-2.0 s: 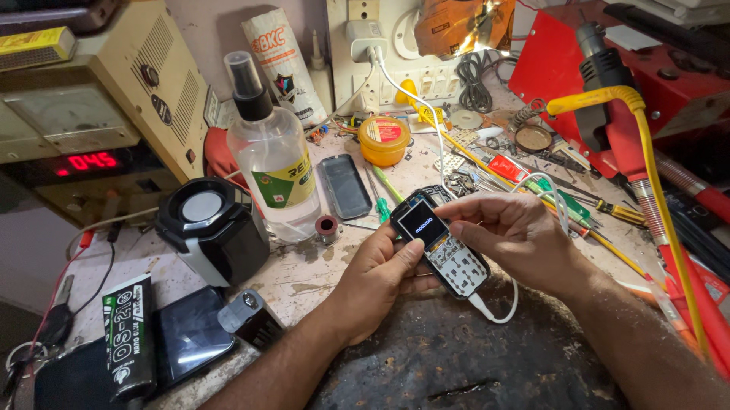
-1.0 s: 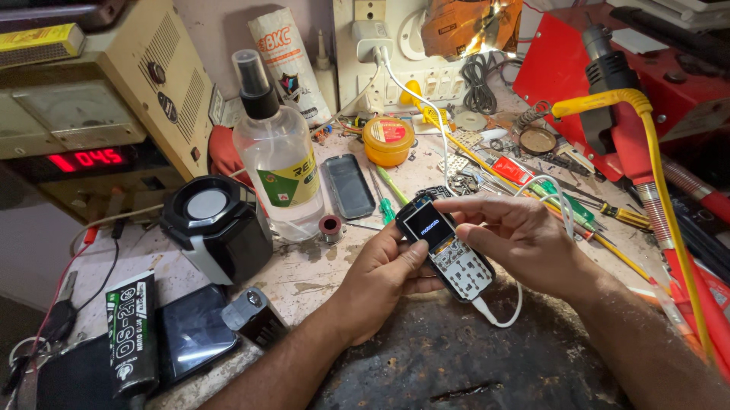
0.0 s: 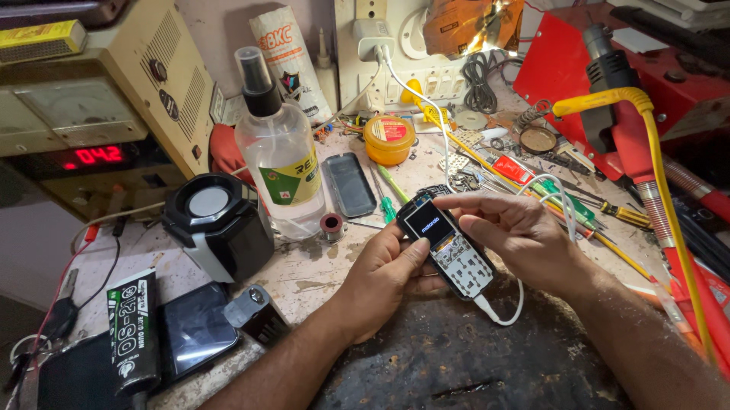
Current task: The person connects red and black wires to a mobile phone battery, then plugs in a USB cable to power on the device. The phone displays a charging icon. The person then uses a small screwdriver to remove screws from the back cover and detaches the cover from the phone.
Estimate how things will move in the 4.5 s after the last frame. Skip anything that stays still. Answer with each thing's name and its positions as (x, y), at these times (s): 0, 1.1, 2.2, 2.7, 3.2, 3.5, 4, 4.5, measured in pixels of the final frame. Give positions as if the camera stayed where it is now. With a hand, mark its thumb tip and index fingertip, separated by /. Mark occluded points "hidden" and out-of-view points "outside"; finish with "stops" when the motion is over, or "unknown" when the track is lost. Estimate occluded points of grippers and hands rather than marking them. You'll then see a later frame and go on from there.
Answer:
left hand: (426, 241)/(442, 217) (425, 244)/(441, 219) (425, 243)/(439, 222) (425, 244)/(439, 221) (424, 242)/(438, 220) (423, 241)/(426, 214) (438, 251)/(426, 205) (434, 245)/(430, 217)

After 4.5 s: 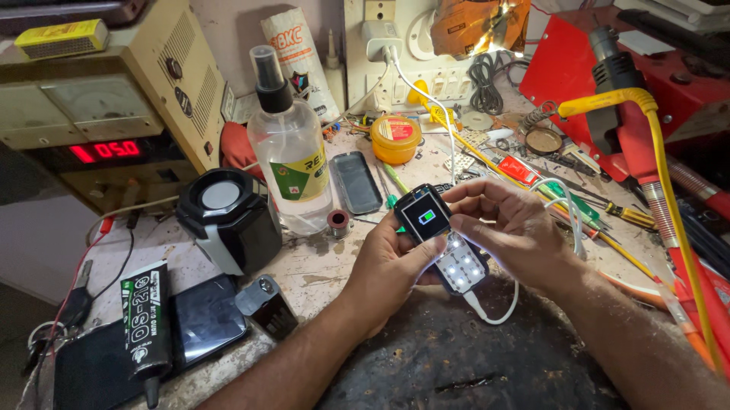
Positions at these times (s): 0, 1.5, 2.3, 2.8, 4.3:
black keypad phone body: (440, 238) (416, 223) (413, 229) (420, 228) (423, 231)
black phone front cover: (444, 189) (444, 189) (477, 197) (465, 189) (423, 223)
white USB charging cable: (567, 198) (582, 208) (534, 221) stops
left hand: (440, 241)/(437, 213) (431, 234)/(410, 210) (423, 240)/(404, 212) (427, 242)/(413, 211) (412, 240)/(407, 201)
right hand: (457, 225)/(448, 202) (491, 296)/(510, 297) (482, 219)/(489, 189) (483, 211)/(481, 183) (441, 262)/(435, 217)

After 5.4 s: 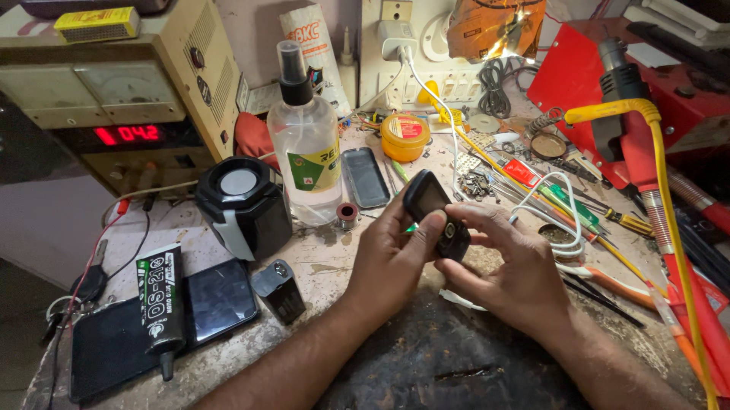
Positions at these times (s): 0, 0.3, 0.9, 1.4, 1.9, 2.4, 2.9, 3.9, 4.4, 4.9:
black keypad phone body: (435, 221) (449, 213) (451, 234) (447, 238) (459, 229) (456, 225) (466, 232) (454, 228) stops
black phone front cover: (437, 214) (439, 213) hidden hidden (462, 219) (452, 218) (468, 227) (450, 219) (460, 226) (460, 220)
left hand: (437, 216)/(436, 183) (436, 216)/(417, 163) (440, 220)/(434, 204) (439, 216)/(441, 212) (453, 239)/(453, 216) (454, 241)/(454, 222) (453, 248)/(451, 222) (449, 243)/(451, 218) (456, 244)/(457, 213) (446, 242)/(455, 207)
right hand: (441, 264)/(451, 207) (462, 258)/(453, 210) (476, 228)/(446, 206) (460, 244)/(450, 223) (475, 238)/(471, 206) (486, 221)/(482, 200) (473, 244)/(468, 218) (473, 240)/(469, 213) (476, 239)/(476, 206) (475, 246)/(490, 198)

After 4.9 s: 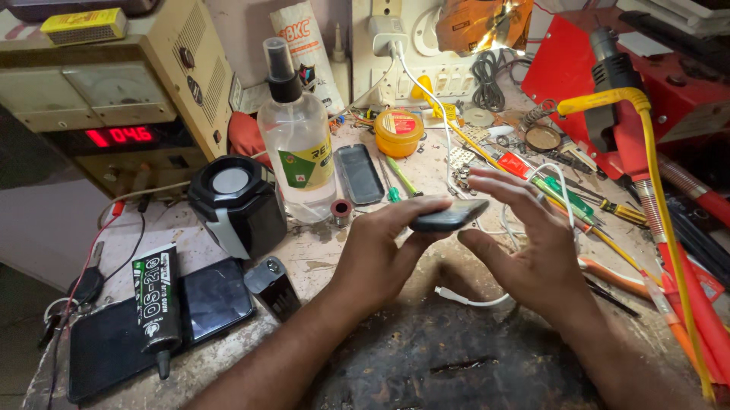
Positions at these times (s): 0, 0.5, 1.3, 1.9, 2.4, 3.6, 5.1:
black keypad phone body: (448, 218) (457, 219) (451, 221) (393, 243) (402, 289) (422, 265) (421, 249)
white USB charging cable: (555, 182) (555, 182) (555, 182) (543, 210) (549, 198) (531, 179) (531, 179)
small olive-green screwdriver: (400, 177) (400, 177) (400, 177) (400, 177) (400, 177) (462, 203) (463, 189)
left hand: (437, 235)/(445, 199) (448, 240)/(447, 203) (446, 235)/(439, 204) (398, 192)/(380, 187) (436, 275)/(399, 236) (434, 297)/(400, 251) (426, 227)/(427, 201)
right hand: (466, 237)/(478, 189) (480, 221)/(478, 197) (470, 227)/(466, 198) (449, 311)/(453, 288) (433, 204)/(444, 195) (440, 222)/(443, 211) (437, 200)/(431, 196)

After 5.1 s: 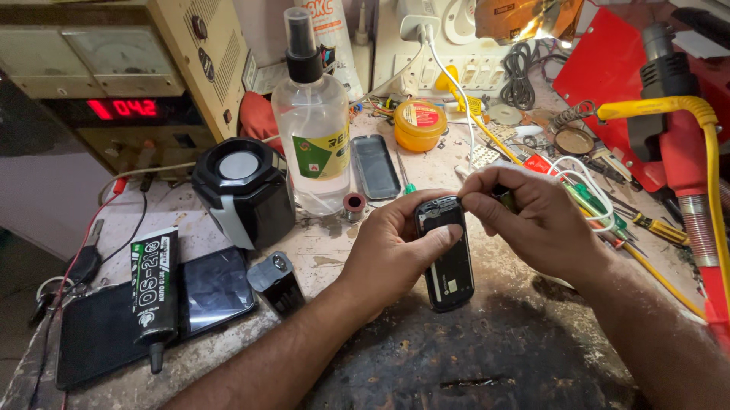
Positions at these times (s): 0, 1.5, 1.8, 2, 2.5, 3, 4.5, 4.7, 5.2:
black keypad phone body: (446, 255) (432, 276) (433, 273) (433, 273) (433, 273) (433, 275) (425, 278) stops
small olive-green screwdriver: (502, 195) (533, 180) (517, 192) (510, 196) (503, 199) (501, 200) (480, 204) stops
left hand: (455, 232)/(457, 203) (443, 239)/(450, 218) (443, 237)/(448, 207) (442, 236)/(440, 193) (441, 236)/(435, 190) (439, 239)/(432, 191) (434, 236)/(424, 199) (437, 240)/(425, 200) (430, 240)/(419, 203)
right hand: (468, 203)/(461, 198) (504, 188)/(549, 142) (493, 203)/(535, 160) (486, 208)/(521, 166) (478, 209)/(516, 169) (474, 209)/(510, 169) (460, 220)/(480, 177) (462, 215)/(493, 169) (468, 217)/(490, 177)

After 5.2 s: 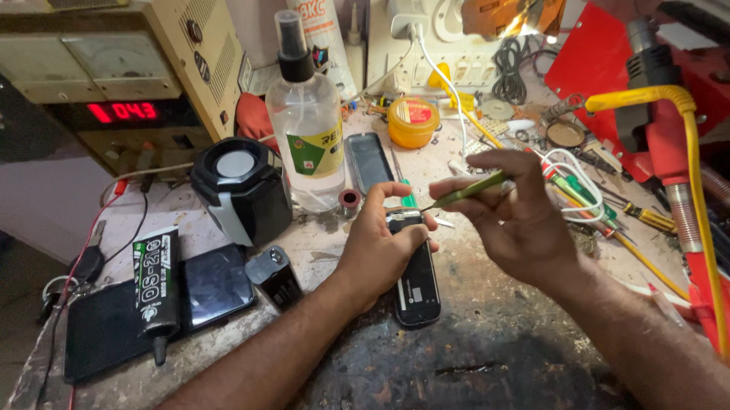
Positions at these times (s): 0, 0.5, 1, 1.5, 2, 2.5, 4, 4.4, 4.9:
small olive-green screwdriver: (465, 192) (486, 165) (449, 202) (453, 191) (459, 186) (465, 172) (477, 187) (462, 185) (468, 184)
left hand: (422, 231)/(410, 196) (429, 228)/(408, 204) (446, 251)/(417, 222) (437, 242)/(434, 228) (440, 234)/(438, 212) (436, 233)/(442, 201) (434, 235)/(437, 212) (434, 236)/(435, 214) (435, 240)/(436, 219)
right hand: (457, 207)/(476, 166) (476, 172)/(471, 131) (442, 214)/(444, 206) (445, 211)/(440, 215) (447, 206)/(443, 207) (464, 193)/(452, 173) (465, 191)/(519, 153) (450, 200)/(492, 158) (461, 194)/(501, 158)

